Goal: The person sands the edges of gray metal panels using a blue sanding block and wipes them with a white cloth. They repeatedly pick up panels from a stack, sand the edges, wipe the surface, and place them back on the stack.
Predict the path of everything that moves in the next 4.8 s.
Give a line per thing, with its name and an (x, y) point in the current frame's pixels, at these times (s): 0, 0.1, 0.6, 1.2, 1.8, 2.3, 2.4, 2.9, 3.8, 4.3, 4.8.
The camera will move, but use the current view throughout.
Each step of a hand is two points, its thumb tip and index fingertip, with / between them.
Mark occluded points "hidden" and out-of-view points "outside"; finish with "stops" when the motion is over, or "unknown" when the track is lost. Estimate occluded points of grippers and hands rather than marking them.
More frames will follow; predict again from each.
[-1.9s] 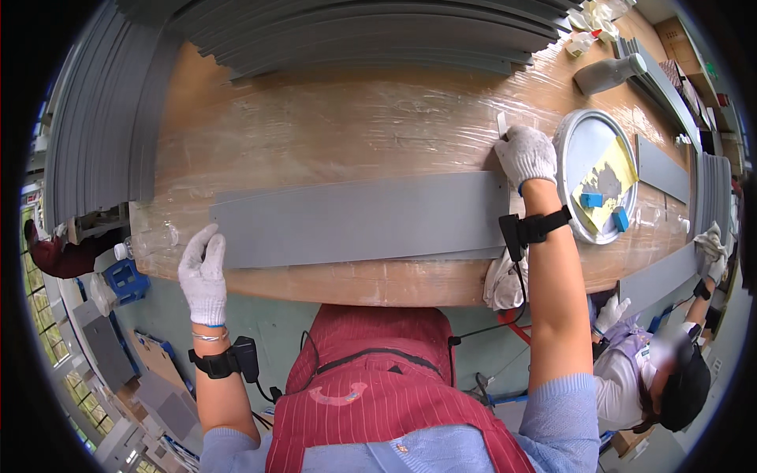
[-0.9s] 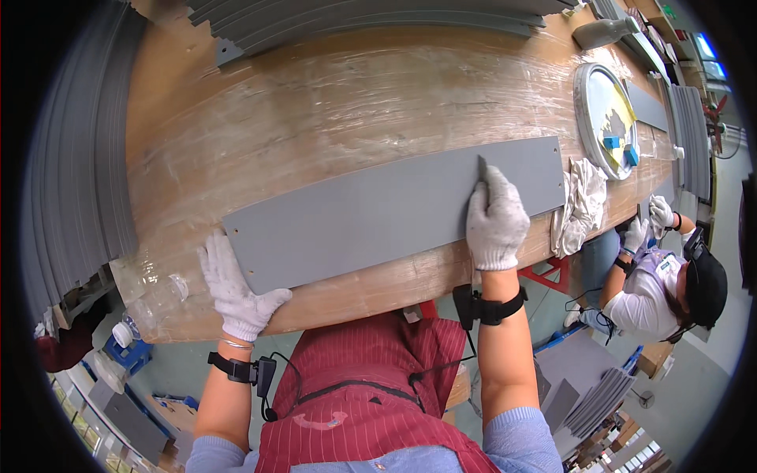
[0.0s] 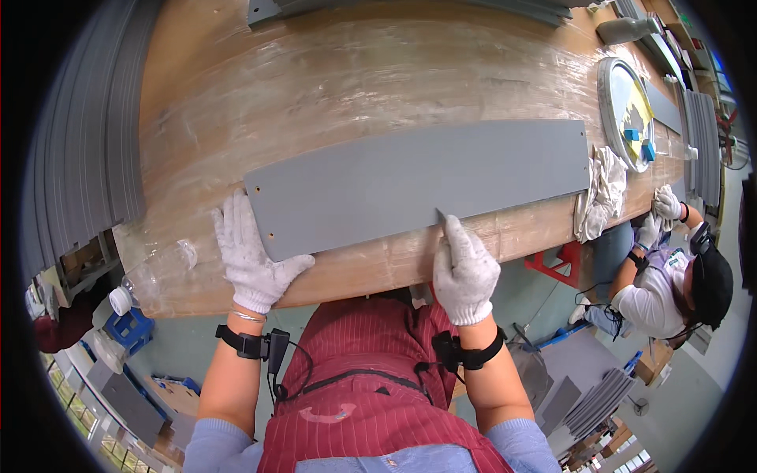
thin metal scraper blade: (442, 221) (452, 220) (377, 234) (397, 145) hidden hidden hidden (345, 175) (511, 110) (592, 101) (589, 88)
left hand: (314, 258)/(251, 196) (314, 256)/(250, 196) (313, 258)/(253, 198) (314, 258)/(266, 214) (314, 256)/(272, 212) (314, 257)/(273, 212) (312, 256)/(271, 212) (296, 255)/(260, 212) (276, 252)/(253, 212) (276, 237)/(249, 204) (568, 198)/(570, 156)
right hand: (462, 233)/(469, 205) (449, 245)/(456, 215) (412, 244)/(412, 216) (378, 173)/(372, 150) (298, 209)/(275, 189) (299, 204)/(275, 186) (306, 245)/(279, 230) (375, 196)/(365, 172) (509, 138)/(511, 126) (594, 113)/(599, 104) (588, 199)/(598, 181)

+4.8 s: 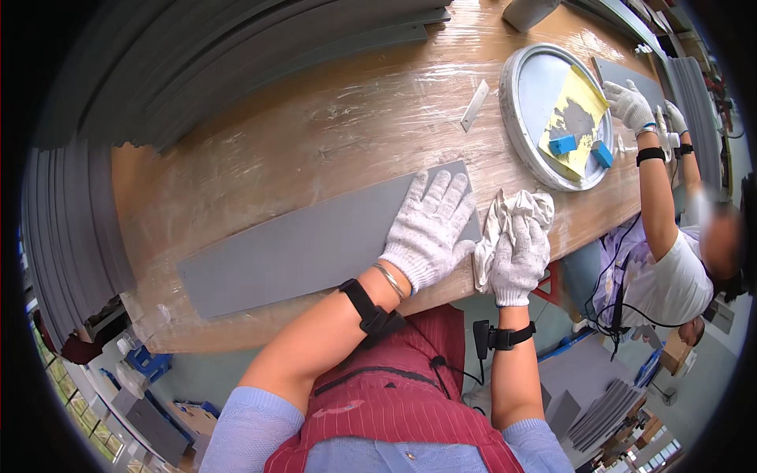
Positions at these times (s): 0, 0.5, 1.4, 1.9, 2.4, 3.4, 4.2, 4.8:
long gray panel with holes: (325, 245) (325, 245) (325, 245) (325, 245) (331, 237) (325, 229) (328, 231) (335, 227)
white cloth: (511, 227) (461, 209) (184, 262) (529, 255) (392, 340) (414, 354) (519, 235) (191, 308)
left hand: (460, 249)/(459, 199) (204, 297)/(192, 279) (206, 291)/(194, 272) (203, 285)/(181, 265) (321, 317)/(298, 260) (240, 246)/(247, 218) (201, 296)/(187, 284) (210, 301)/(196, 282)
right hand: (509, 238)/(519, 216) (475, 199)/(489, 171) (200, 278)/(192, 249) (537, 243)/(556, 226) (396, 318)/(391, 304) (443, 316)/(442, 303) (537, 225)/(545, 213) (235, 327)/(217, 312)

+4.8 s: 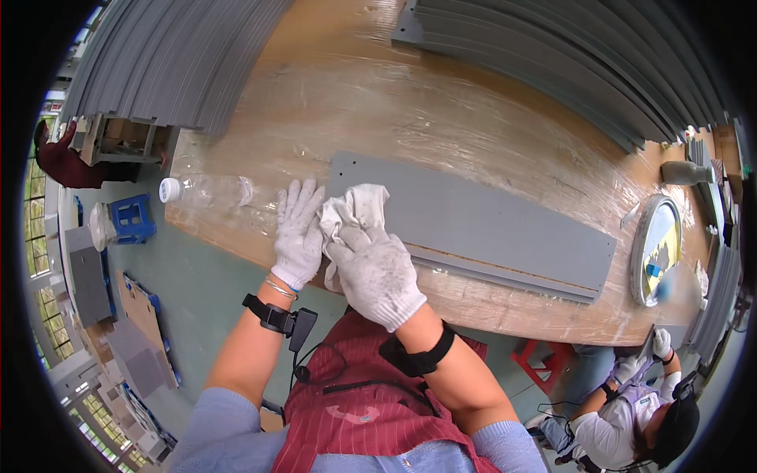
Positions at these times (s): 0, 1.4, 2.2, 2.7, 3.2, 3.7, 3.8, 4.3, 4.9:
thin metal scraper blade: (630, 214) (630, 214) (630, 214) (621, 193) (602, 290) (600, 279) (606, 285) (565, 250) (523, 199)
white cloth: (352, 219) (434, 195) (620, 304) stops
left hand: (325, 222)/(320, 190) (326, 221)/(316, 185) (343, 184)/(314, 158) (348, 186)/(319, 160) (342, 183)/(316, 159) (340, 180)/(314, 154) unknown
right hand: (359, 268)/(345, 240) (457, 232)/(465, 208) (626, 230)/(627, 230) (621, 206)/(623, 204) (594, 297)/(603, 290) (591, 287)/(606, 276) (591, 289)/(605, 278) (565, 262)/(576, 247) (521, 206)/(529, 190)

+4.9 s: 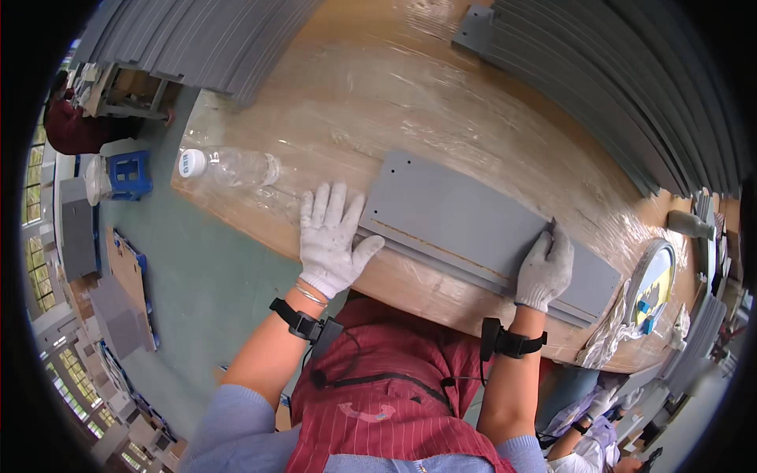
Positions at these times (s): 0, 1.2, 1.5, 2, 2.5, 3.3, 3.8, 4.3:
thin metal scraper blade: (551, 227) (394, 183) (399, 182) (407, 181) (405, 183) (494, 202) (538, 214) (618, 212)
left hand: (377, 238)/(355, 193) (384, 240)/(370, 194) (385, 241)/(371, 194) (385, 242)/(371, 194) (385, 241)/(369, 195) (376, 235)/(360, 194) (366, 228)/(358, 193) (332, 215)/(324, 182)
right hand: (546, 232)/(557, 219) (396, 198)/(396, 173) (394, 204)/(393, 181) (405, 198)/(406, 176) (406, 198)/(407, 176) (388, 226)/(384, 209) (539, 221)/(548, 209) (642, 275)/(644, 274)

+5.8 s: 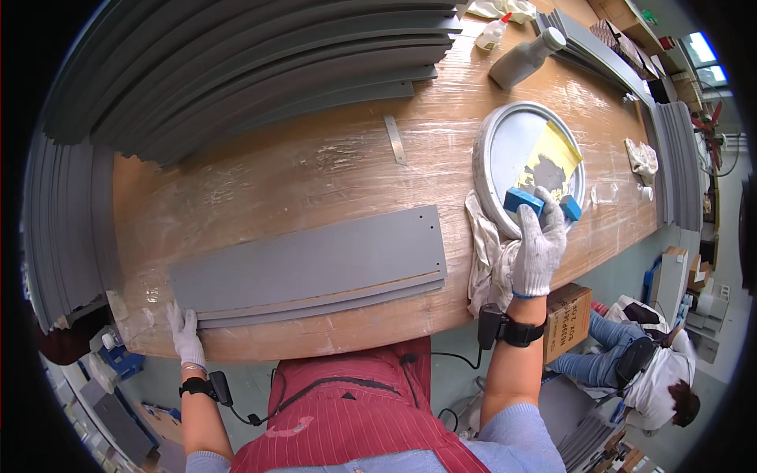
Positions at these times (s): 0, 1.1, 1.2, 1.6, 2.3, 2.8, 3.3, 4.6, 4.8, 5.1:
long gray panel with holes: (310, 263) (258, 212) (261, 210) (231, 181) (236, 156) (276, 223) (293, 247) (266, 270) (264, 266) (245, 271)
blue sanding block: (523, 202) (300, 197) (241, 206) (76, 340) (79, 349) (66, 308) (40, 278) (68, 298) (68, 293) (81, 293)
left hand: (188, 312)/(176, 299) (152, 317)/(144, 302) (149, 318)/(142, 304) (114, 338)/(121, 316) (118, 353)/(115, 313) (120, 351)/(118, 318) (136, 363)/(133, 335) (145, 359)/(143, 333) (147, 355)/(143, 328) (159, 350)/(147, 323)
right hand: (522, 208)/(535, 192) (323, 229)/(323, 181) (256, 239)/(264, 174) (94, 352)/(62, 312) (96, 356)/(72, 332) (79, 310)/(58, 290) (47, 285)/(38, 249) (78, 306)/(62, 266) (79, 301)/(64, 260) (95, 301)/(78, 266)

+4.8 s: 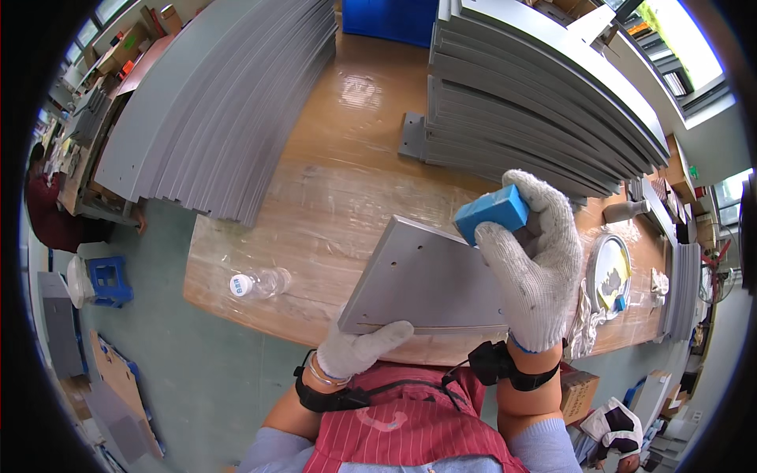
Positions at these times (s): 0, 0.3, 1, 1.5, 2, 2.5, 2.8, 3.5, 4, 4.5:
long gray panel with holes: (444, 284) (429, 281) (447, 281) (433, 277) (429, 280) (431, 281) (429, 299) (431, 289) (437, 285) (455, 260)
blue sanding block: (491, 214) (470, 224) (534, 253) (545, 257) (585, 288) (579, 285) (594, 292) (590, 305) (587, 307) (568, 341)
left hand: (407, 326)/(403, 295) (392, 326)/(384, 292) (344, 304)/(342, 280) (313, 290)/(319, 264) (292, 268)/(301, 246) (356, 250)/(374, 245) (382, 240)/(395, 235) (383, 235)/(393, 232) (388, 233)/(395, 231) (406, 223)/(405, 224)
right hand: (474, 231)/(501, 182) (463, 242)/(491, 199) (529, 262)/(549, 241) (543, 264)/(560, 246) (583, 286)/(588, 282) (586, 290)/(582, 281) (602, 297)/(597, 281) (587, 308)/(595, 296) (578, 312)/(597, 302) (559, 344)/(579, 333)

